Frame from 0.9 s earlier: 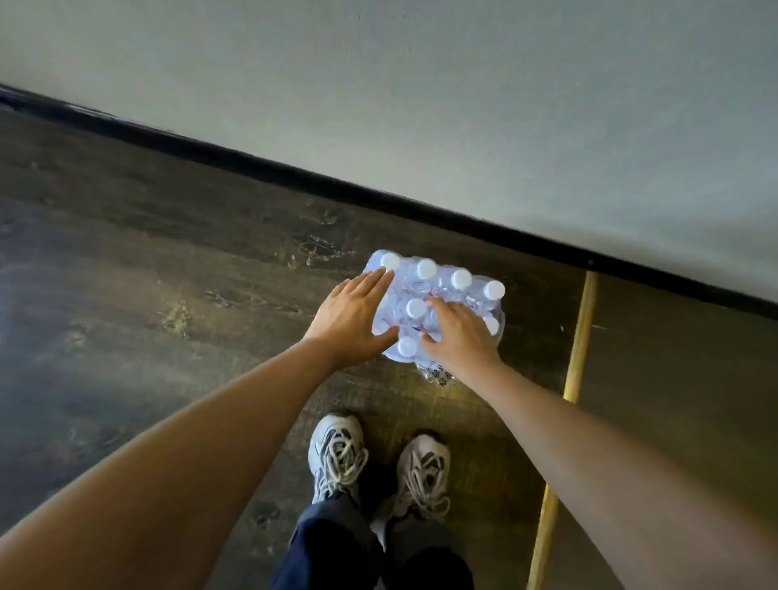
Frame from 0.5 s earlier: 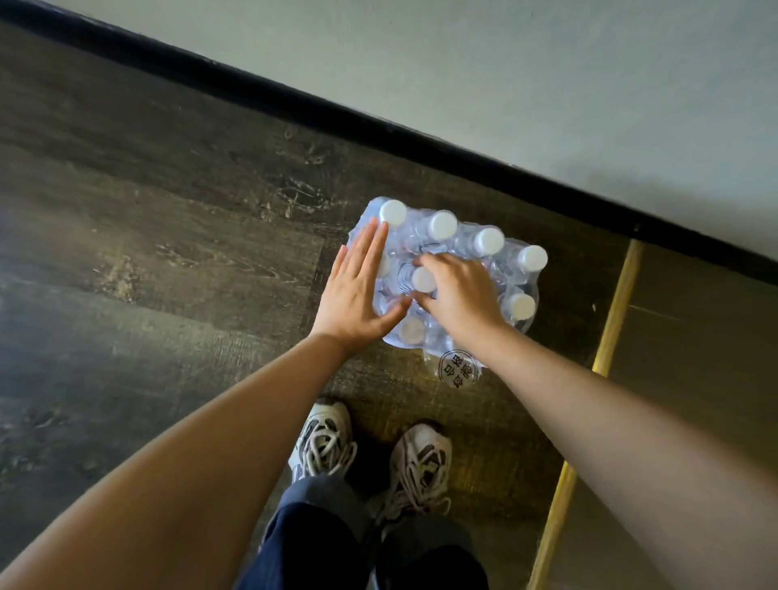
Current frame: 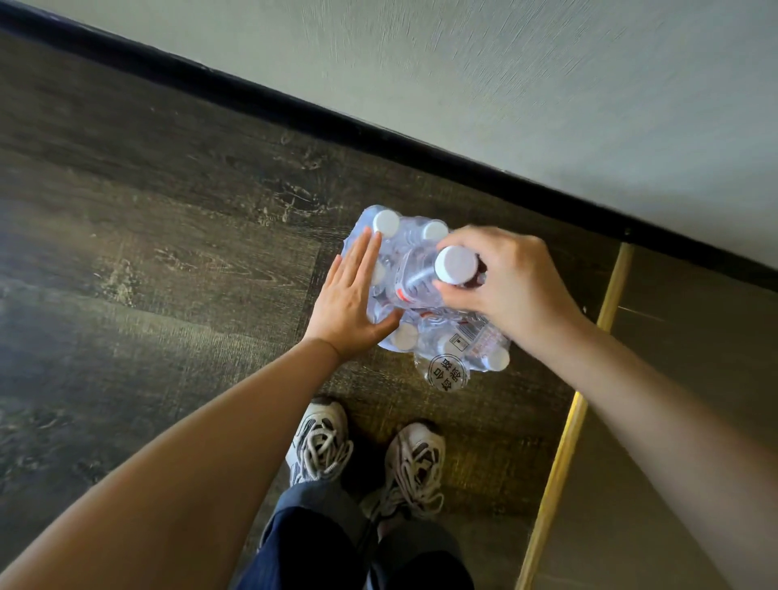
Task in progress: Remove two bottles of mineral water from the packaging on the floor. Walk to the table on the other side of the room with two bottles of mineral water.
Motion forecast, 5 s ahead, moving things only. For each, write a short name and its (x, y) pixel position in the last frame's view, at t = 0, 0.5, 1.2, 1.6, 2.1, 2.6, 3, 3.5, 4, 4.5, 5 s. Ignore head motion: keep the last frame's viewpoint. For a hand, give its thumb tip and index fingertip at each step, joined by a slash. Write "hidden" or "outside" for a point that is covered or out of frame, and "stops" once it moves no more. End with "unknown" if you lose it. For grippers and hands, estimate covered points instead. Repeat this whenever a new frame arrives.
clear water bottle with red label: (423, 276) (414, 277) (395, 281) (499, 280) (527, 279) (450, 248) hidden hidden hidden hidden hidden
clear water bottle with red label: hidden hidden (455, 299) (637, 298) (604, 310) (560, 262) hidden hidden hidden hidden hidden
left hand: (406, 307)/(375, 231) (447, 322)/(406, 245) (426, 318)/(390, 250) (521, 331)/(500, 252) (551, 326)/(534, 257) (500, 297)/(449, 232) unknown
right hand: (436, 285)/(444, 253) (422, 266)/(436, 199) (466, 303)/(467, 278) (667, 282)/(687, 262) (560, 345)/(602, 271) (507, 314)/(538, 247) unknown

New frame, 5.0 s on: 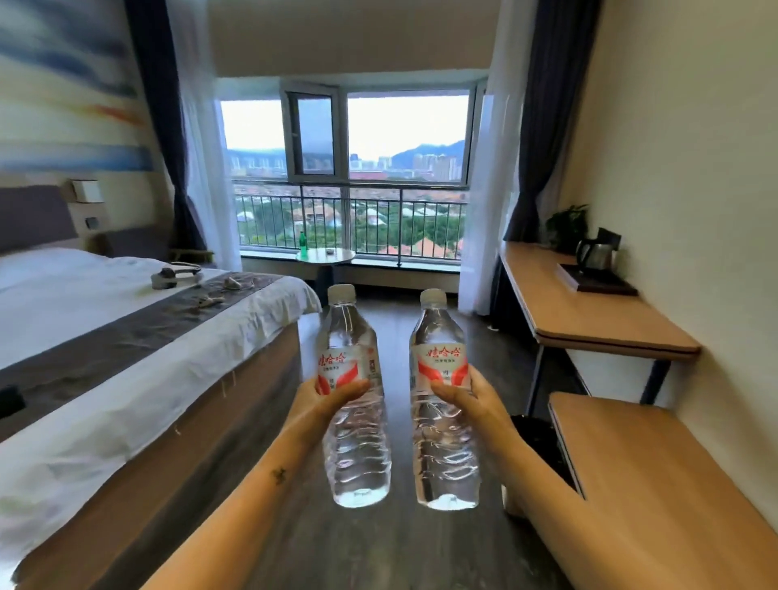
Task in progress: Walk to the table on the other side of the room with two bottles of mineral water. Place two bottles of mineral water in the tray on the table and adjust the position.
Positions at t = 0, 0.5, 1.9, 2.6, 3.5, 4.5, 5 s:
clear water bottle with red label: (351, 397) (455, 263) (561, 227) (614, 257) stops
clear water bottle with red label: (441, 399) (494, 264) (575, 234) (620, 261) (622, 258) stops
left hand: (370, 390)/(361, 371) (464, 252)/(461, 259) (564, 222)/(569, 227) (612, 259)/(620, 253) (619, 251)/(634, 245) (627, 249)/(632, 248) (624, 246)/(634, 246)
right hand: (427, 389)/(431, 373) (490, 254)/(489, 256) (570, 229)/(582, 232) (612, 261)/(630, 259) (629, 252)/(642, 250) (630, 252)/(638, 251) (627, 246)/(641, 245)

